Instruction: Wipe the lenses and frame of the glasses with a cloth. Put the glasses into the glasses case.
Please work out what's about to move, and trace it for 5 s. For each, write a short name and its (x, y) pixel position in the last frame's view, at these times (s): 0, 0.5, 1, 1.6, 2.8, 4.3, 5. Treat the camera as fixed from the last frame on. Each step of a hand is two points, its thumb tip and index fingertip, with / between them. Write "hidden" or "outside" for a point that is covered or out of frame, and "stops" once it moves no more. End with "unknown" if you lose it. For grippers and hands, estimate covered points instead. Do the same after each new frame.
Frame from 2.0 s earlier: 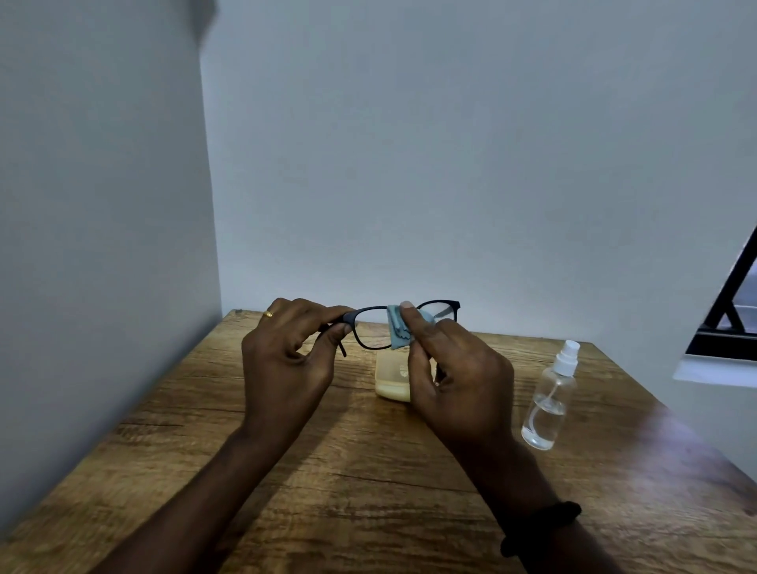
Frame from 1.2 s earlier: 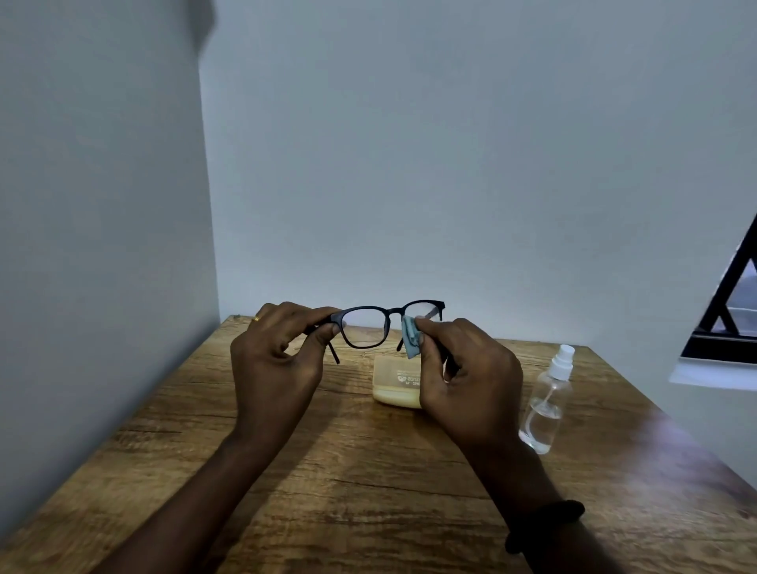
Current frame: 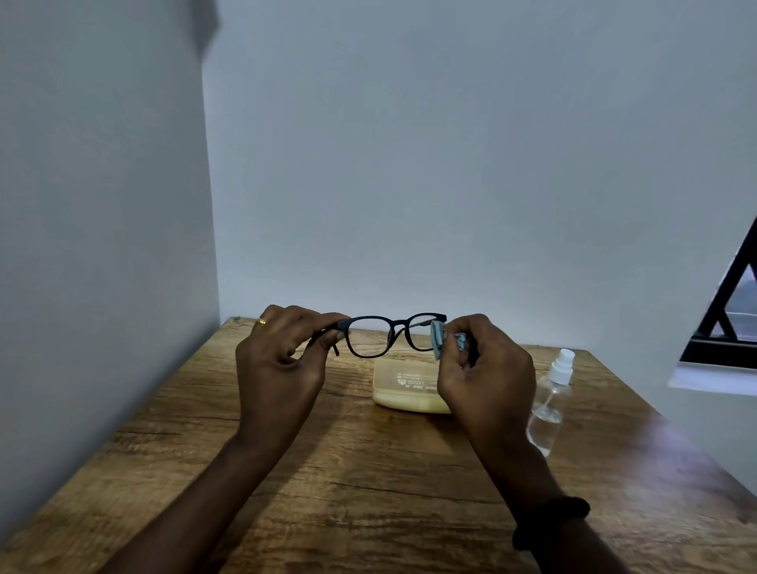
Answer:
black-framed glasses: (399, 329) (389, 339) (386, 326) (388, 346) (422, 348) (463, 323) (448, 339)
light blue cleaning cloth: (440, 338) (411, 338) (452, 324) (491, 488) stops
left hand: (333, 330)/(342, 317) (339, 334)/(347, 321) (322, 327)/(331, 318) (329, 332)/(341, 320) (340, 333)/(349, 319) (389, 387)/(393, 366) (366, 414)/(351, 412)
right hand: (454, 338)/(450, 333) (425, 336)/(423, 325) (464, 320)/(462, 316) (492, 462)/(492, 468) (470, 339)/(459, 325) (483, 326)/(482, 313) (472, 334)/(471, 322)

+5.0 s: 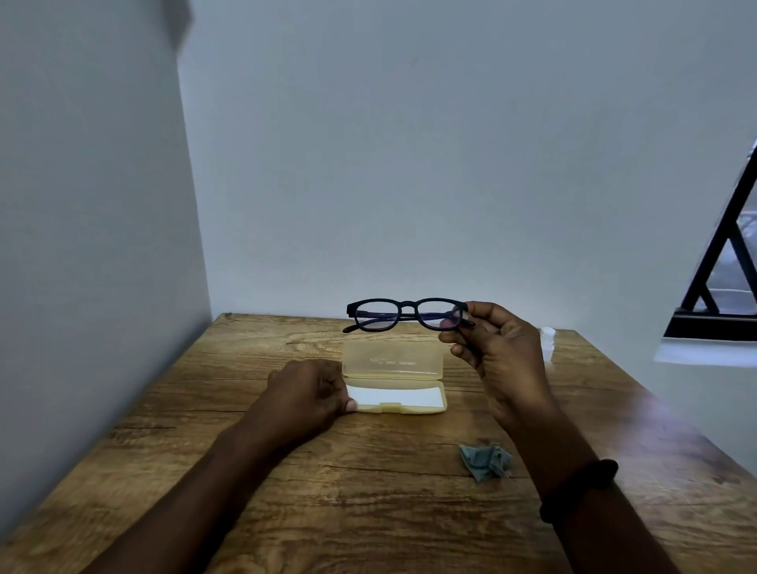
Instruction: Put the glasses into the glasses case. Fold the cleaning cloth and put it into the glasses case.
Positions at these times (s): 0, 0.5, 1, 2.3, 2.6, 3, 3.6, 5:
black-framed glasses: (407, 311) (376, 363) (365, 381) (378, 371) stops
light blue cleaning cloth: (485, 460) (485, 460) (485, 460) (485, 460) (485, 460) (459, 447) (393, 379) (384, 371)
pale yellow glasses case: (394, 381) (369, 387) (371, 388) (374, 378) (378, 362) stops
left hand: (359, 400)/(344, 399) (332, 400)/(318, 385) (339, 405)/(330, 351) (338, 385)/(336, 361) (334, 370)/(323, 345) (391, 383)/(395, 369) (383, 365)/(384, 349) (363, 354)/(367, 338)
right hand: (456, 317)/(455, 306) (424, 356)/(422, 351) (424, 372)/(413, 366) (460, 375)/(459, 382) (446, 435)/(484, 429) (454, 434)/(459, 430) (407, 353)/(400, 363) (419, 365)/(410, 343)

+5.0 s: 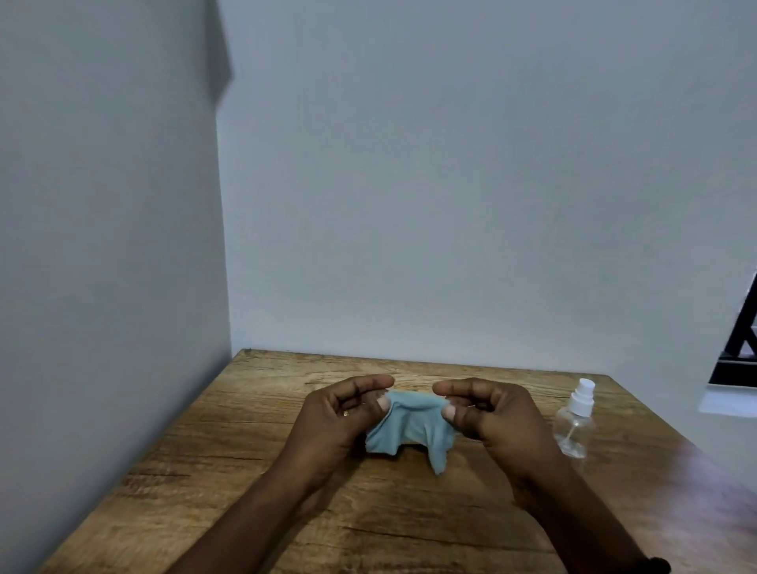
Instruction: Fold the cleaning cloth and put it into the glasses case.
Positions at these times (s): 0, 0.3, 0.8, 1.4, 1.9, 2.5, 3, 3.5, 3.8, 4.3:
light blue cleaning cloth: (413, 426) (415, 433) (417, 433) (384, 426) (396, 477) (424, 469) (387, 445) (390, 440) (393, 433) (430, 419)
left hand: (387, 401)/(391, 382) (388, 413)/(394, 397) (398, 420)/(388, 423) (367, 387)/(374, 397) (394, 393)/(398, 404) (375, 382)/(380, 403) (340, 349)/(354, 368) (354, 359)/(364, 373) (355, 358)/(365, 377) (367, 385)/(373, 381)
right hand: (446, 414)/(435, 390) (449, 415)/(442, 407) (453, 408)/(444, 407) (434, 446)/(428, 448) (395, 432)/(400, 381) (414, 425)/(413, 427) (428, 406)/(424, 410) (436, 404)/(421, 395) (442, 384)/(433, 391) (482, 364)/(481, 371)

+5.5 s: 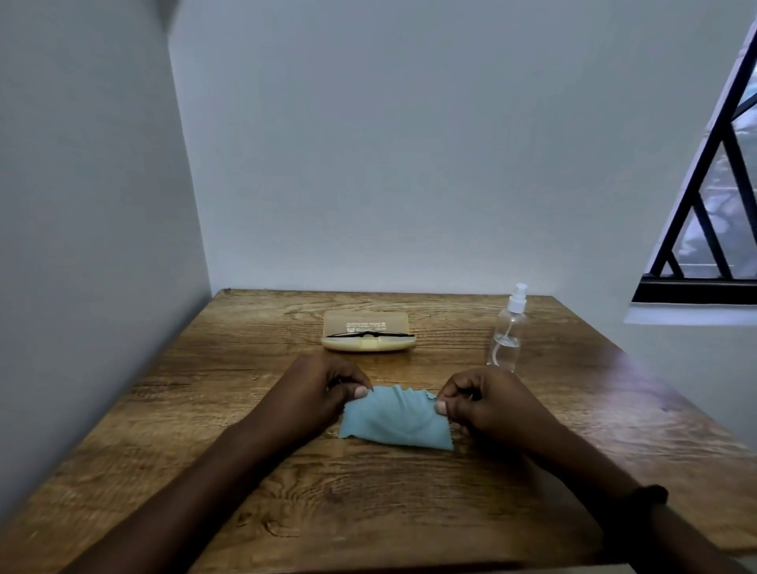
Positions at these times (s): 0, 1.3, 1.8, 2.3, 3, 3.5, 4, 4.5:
light blue cleaning cloth: (396, 418) (394, 410) (399, 408) (397, 408) (391, 408) (440, 409) (440, 408) (414, 409)
left hand: (362, 386)/(374, 386) (357, 377)/(363, 367) (367, 411)/(364, 382) (359, 411)/(360, 367) (350, 369)/(363, 360) (341, 387)/(351, 392) (346, 381)/(352, 380) (407, 371)/(409, 377)
right hand: (435, 405)/(439, 410) (442, 383)/(444, 394) (447, 391)/(454, 372) (444, 411)/(451, 368) (428, 400)/(424, 384) (345, 417)/(344, 408) (354, 406)/(360, 407) (444, 396)/(441, 407)

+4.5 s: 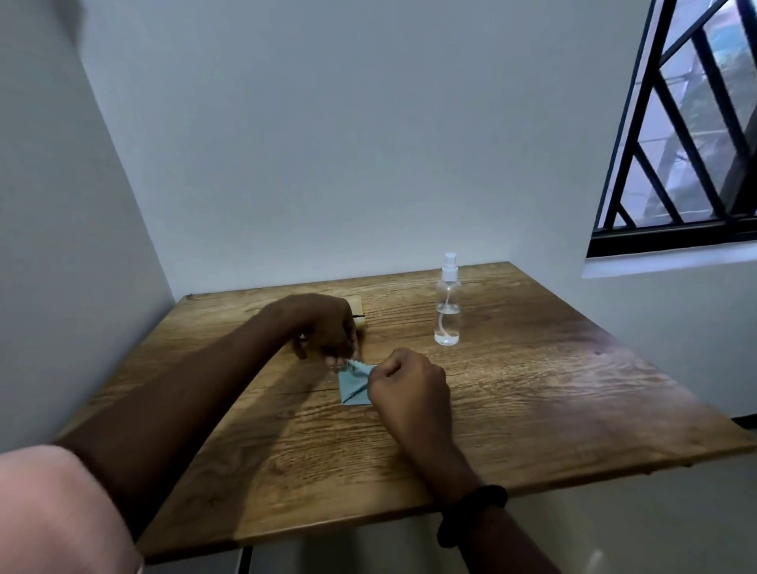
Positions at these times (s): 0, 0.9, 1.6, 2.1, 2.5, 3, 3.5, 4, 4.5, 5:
left hand: (352, 349)/(355, 354) (391, 352)/(380, 349) (368, 391)/(361, 359) (364, 391)/(345, 332) (356, 383)/(356, 358) (351, 387)/(355, 356) (342, 354)/(342, 345) (349, 361)/(346, 364) (342, 368)/(347, 364) (344, 363)/(343, 374)
right hand: (380, 367)/(378, 378) (385, 379)/(397, 382) (374, 379)/(364, 344) (391, 369)/(388, 341) (389, 368)/(392, 344) (396, 385)/(418, 334) (392, 355)/(391, 336) (379, 370)/(380, 371) (385, 370)/(384, 366) (390, 361)/(391, 365)

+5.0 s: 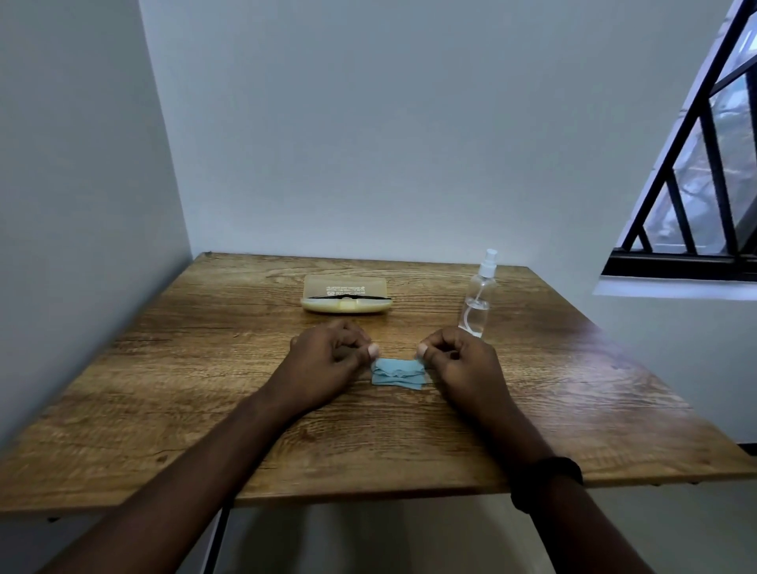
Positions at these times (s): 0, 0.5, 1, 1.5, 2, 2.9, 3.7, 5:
light blue cleaning cloth: (399, 373) (397, 373) (397, 376) (399, 378) (396, 383) (359, 260) (350, 289) (347, 300)
left hand: (380, 344)/(374, 354) (382, 360)/(376, 352) (380, 372)/(380, 359) (379, 349)/(374, 357) (380, 373)/(372, 369) (340, 256)/(342, 252) (335, 282)/(338, 284) (328, 331)/(318, 257)
right hand: (421, 348)/(422, 352) (414, 367)/(416, 359) (423, 375)/(422, 366) (430, 355)/(423, 355) (413, 385)/(417, 376) (380, 262)/(382, 254) (367, 285)/(370, 288) (369, 285)/(374, 290)

